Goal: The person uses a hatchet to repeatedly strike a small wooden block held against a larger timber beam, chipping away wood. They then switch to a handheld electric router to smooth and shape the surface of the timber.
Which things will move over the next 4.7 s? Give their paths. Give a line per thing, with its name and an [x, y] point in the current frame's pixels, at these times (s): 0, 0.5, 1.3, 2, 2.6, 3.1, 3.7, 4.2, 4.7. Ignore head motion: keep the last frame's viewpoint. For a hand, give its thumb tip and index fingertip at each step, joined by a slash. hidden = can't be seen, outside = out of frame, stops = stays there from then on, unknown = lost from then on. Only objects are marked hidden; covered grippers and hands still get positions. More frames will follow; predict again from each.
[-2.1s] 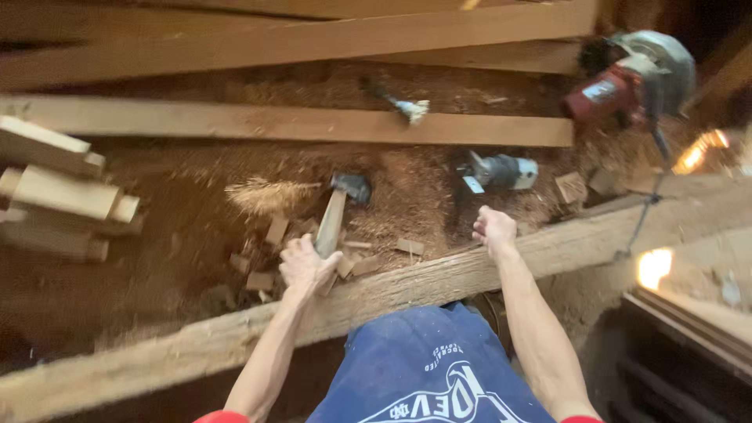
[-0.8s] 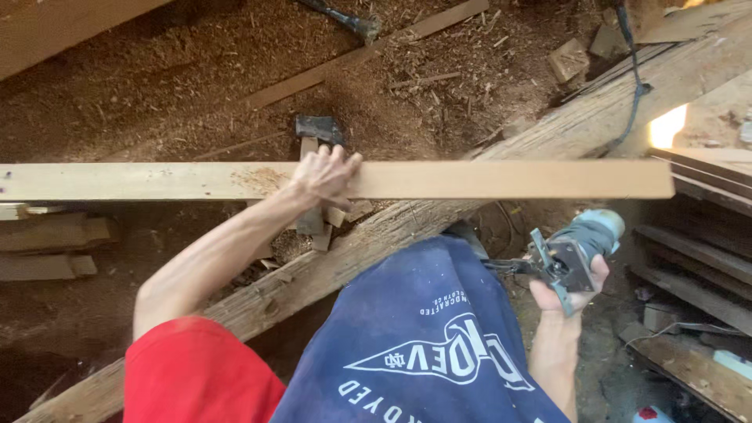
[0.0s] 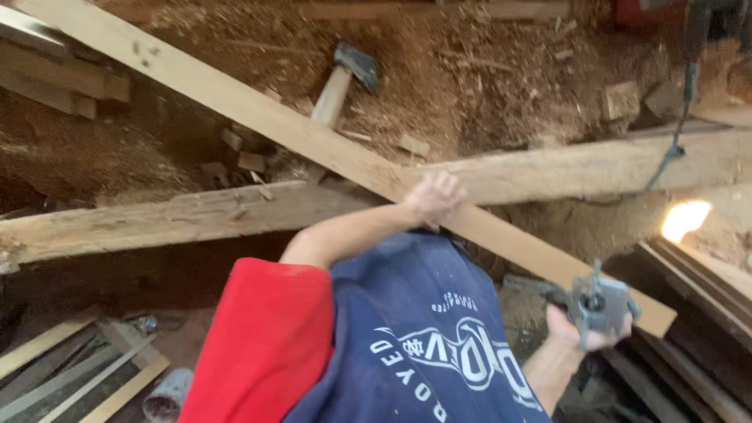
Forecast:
hatchet with wooden handle: [338, 88] [338, 88] [338, 88] [338, 88] [324, 90] outside stops
gray handheld electric router: [599, 305] [585, 304] [438, 378] [414, 384] [392, 330] [365, 312] [301, 345] [315, 353] [407, 332]
long light wooden plank: [347, 159] [387, 179] [306, 230] [278, 204] [340, 201] [340, 201] [340, 201] [340, 201] [362, 200]
left hand: [441, 226]/[462, 186] [388, 206]/[402, 161] [274, 263]/[272, 217] [294, 239]/[276, 193] [309, 125]/[305, 112] [329, 120]/[334, 105] [377, 329]/[380, 315] [381, 361]/[383, 338] [336, 230]/[345, 191]
right hand: [630, 318]/[618, 285] [608, 311]/[589, 286] [454, 393]/[453, 361] [434, 396]/[441, 366] [397, 348]/[391, 311] [341, 315]/[371, 289] [275, 353]/[306, 317] [303, 338]/[326, 325] [385, 308]/[402, 306]

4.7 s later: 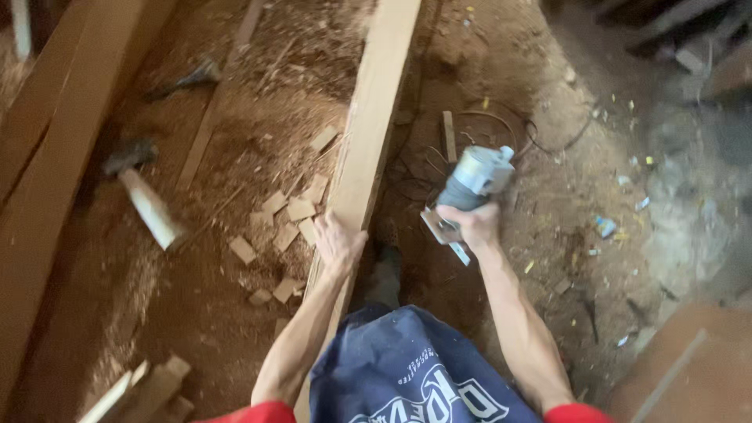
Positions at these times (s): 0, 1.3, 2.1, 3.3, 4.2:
gray handheld electric router: [470, 192] [429, 74] [416, 127] [400, 170] [436, 21]
long light wooden plank: [353, 206] [361, 227] [370, 193] [364, 216] [359, 215]
left hand: [362, 235]/[329, 212] [353, 232]/[341, 217] [356, 180]/[355, 170] stops
right hand: [442, 209]/[450, 193] [397, 82]/[440, 68] [383, 128]/[412, 111] [373, 163]/[392, 147] [405, 25]/[441, 8]

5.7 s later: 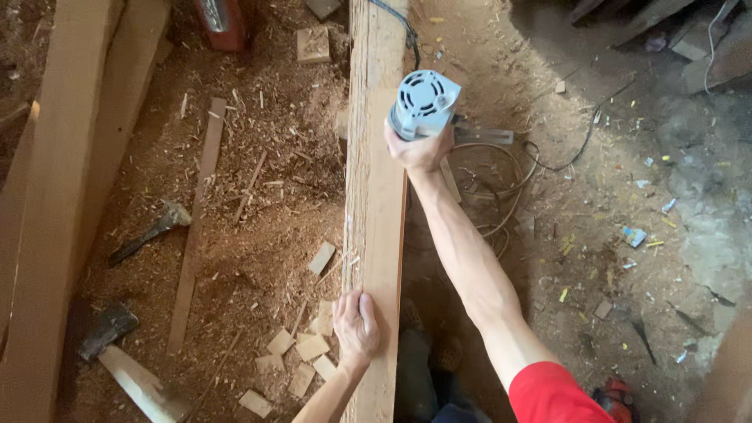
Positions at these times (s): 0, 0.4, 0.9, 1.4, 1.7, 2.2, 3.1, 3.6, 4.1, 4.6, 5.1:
gray handheld electric router: [422, 108] [426, 66] [424, 86] [407, 371] [408, 337] [418, 196] outside [400, 365] outside outside [400, 340]
long light wooden plank: [380, 317] [380, 307] [382, 307] [376, 309] [377, 291] [376, 311] [370, 358] [368, 373] [366, 360] [368, 373] [366, 368]
left hand: [365, 295]/[365, 291] [363, 287]/[360, 276] [365, 286]/[364, 281] [354, 284]/[362, 276] [354, 283]/[359, 275] [361, 277]/[362, 280] outside outside outside outside outside
right hand: [389, 117]/[421, 97] [390, 80]/[430, 55] [388, 109]/[426, 81] [373, 361]/[391, 347] [372, 307]/[392, 290] [383, 222]/[415, 199] outside [367, 372]/[396, 354] outside outside [368, 346]/[393, 329]

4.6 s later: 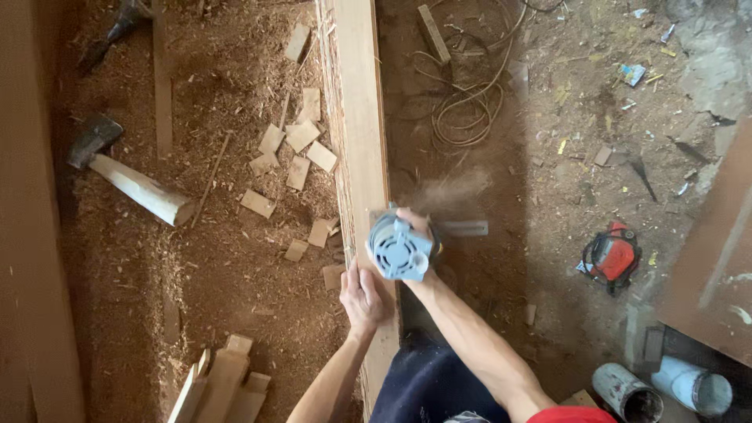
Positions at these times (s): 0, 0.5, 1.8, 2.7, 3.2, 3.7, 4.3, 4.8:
gray handheld electric router: [399, 246] [387, 72] [538, 9] outside outside outside outside outside
long light wooden plank: [368, 182] [365, 181] [358, 147] stops
left hand: [364, 271]/[355, 255] [384, 274]/[354, 256] outside outside outside outside outside outside
right hand: [370, 239]/[388, 217] [356, 85]/[378, 59] [573, 52]/[540, 5] outside outside outside outside outside

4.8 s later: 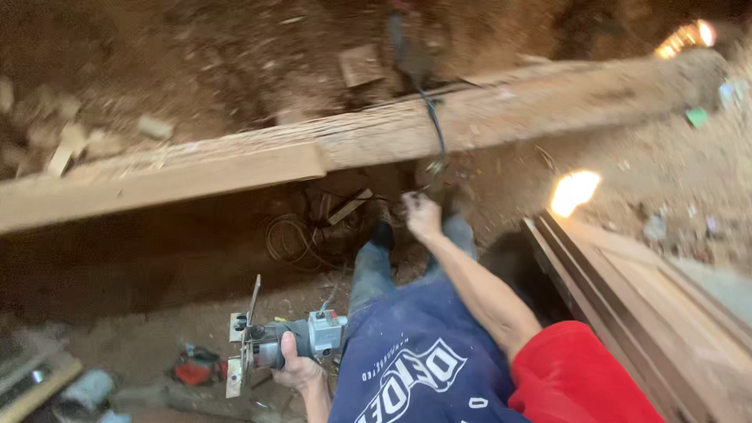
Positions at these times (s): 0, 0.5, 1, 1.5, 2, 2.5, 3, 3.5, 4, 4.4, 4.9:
gray handheld electric router: [288, 343] [374, 277] [415, 288] [422, 303] [386, 290] [298, 336] [227, 322] [84, 252] [26, 265] [38, 338] [121, 389]
black power cord of circular saw: [432, 115] [512, 99] [491, 101] [482, 76] [453, 49] [453, 49] [453, 49] hidden hidden hidden hidden
left hand: [287, 335]/[278, 333] [383, 271]/[362, 264] [420, 281]/[394, 279] [428, 293]/[403, 292] [415, 292]/[370, 286] [307, 352]/[273, 331] [156, 354]/[164, 333] [89, 288]/[85, 252] [8, 283]/outside [20, 341]/[39, 345] [13, 258]/outside
right hand: [405, 196]/[406, 199] [599, 124]/[612, 113] [679, 118]/[659, 124] outside [448, 252]/[414, 233] [314, 359]/[296, 328] [234, 348]/[214, 319] [106, 299]/[98, 260] [117, 323]/[130, 311] [74, 329]/[73, 311] [117, 410]/[139, 358]

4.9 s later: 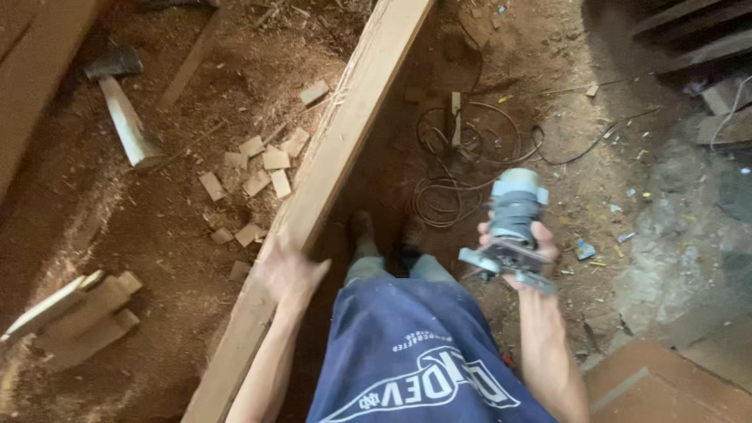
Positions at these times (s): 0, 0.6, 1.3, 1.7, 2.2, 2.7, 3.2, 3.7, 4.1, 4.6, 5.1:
gray handheld electric router: [515, 229] [494, 234] [411, 176] [391, 180] [393, 151] [338, 165] [371, 100] [301, 212] [343, 180] [393, 58] [279, 254]
long light wooden plank: [300, 223] [309, 166] [324, 152] [324, 152] [324, 152] [342, 119] [328, 153] [319, 161] [324, 135] [323, 136] [319, 156]
left hand: [326, 267]/[283, 230] [319, 237]/[289, 204] [430, 85]/[424, 70] [432, 142]/[415, 135] [327, 128]/[325, 125] [317, 164]/[320, 163] [314, 164]/[318, 160] [314, 159]/[317, 160] [312, 152]/[317, 147] [319, 155]/[318, 149] [321, 155]/[319, 147]
right hand: [540, 225]/[493, 210] [520, 229]/[489, 218] [393, 191]/[399, 164] [362, 201]/[385, 172] [357, 162]/[384, 145] [313, 153]/[339, 139] [341, 106]/[378, 96] [281, 210]/[315, 195] [316, 171]/[334, 156] [365, 64]/[397, 55] [269, 227]/[292, 216]

